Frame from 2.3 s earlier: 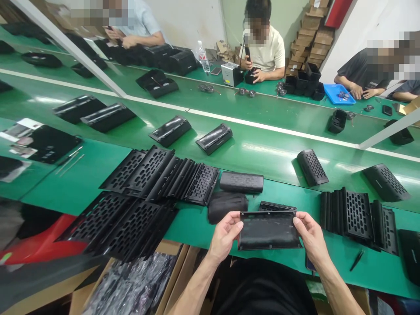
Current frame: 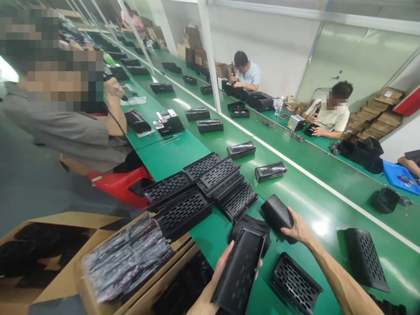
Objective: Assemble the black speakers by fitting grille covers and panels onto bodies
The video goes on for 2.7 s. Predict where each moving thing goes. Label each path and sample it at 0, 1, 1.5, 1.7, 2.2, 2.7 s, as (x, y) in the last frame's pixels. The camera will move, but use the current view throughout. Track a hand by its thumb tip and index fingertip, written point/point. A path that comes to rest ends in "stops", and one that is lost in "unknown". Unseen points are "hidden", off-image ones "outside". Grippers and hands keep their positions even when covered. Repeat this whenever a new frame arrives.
black perforated grille panel: (239, 270) hidden hidden hidden (269, 261) (278, 275)
black mesh cover sheet: (239, 271) hidden hidden hidden (269, 263) hidden
glossy black curved speaker shell: (270, 171) (269, 170) (295, 173) (338, 199) (355, 291) outside
right hand: (284, 228)/(286, 207) (278, 186)/(272, 170) (298, 178)/(295, 168) (370, 208)/(335, 191) (367, 271)/(341, 253) (306, 277)/(321, 231)

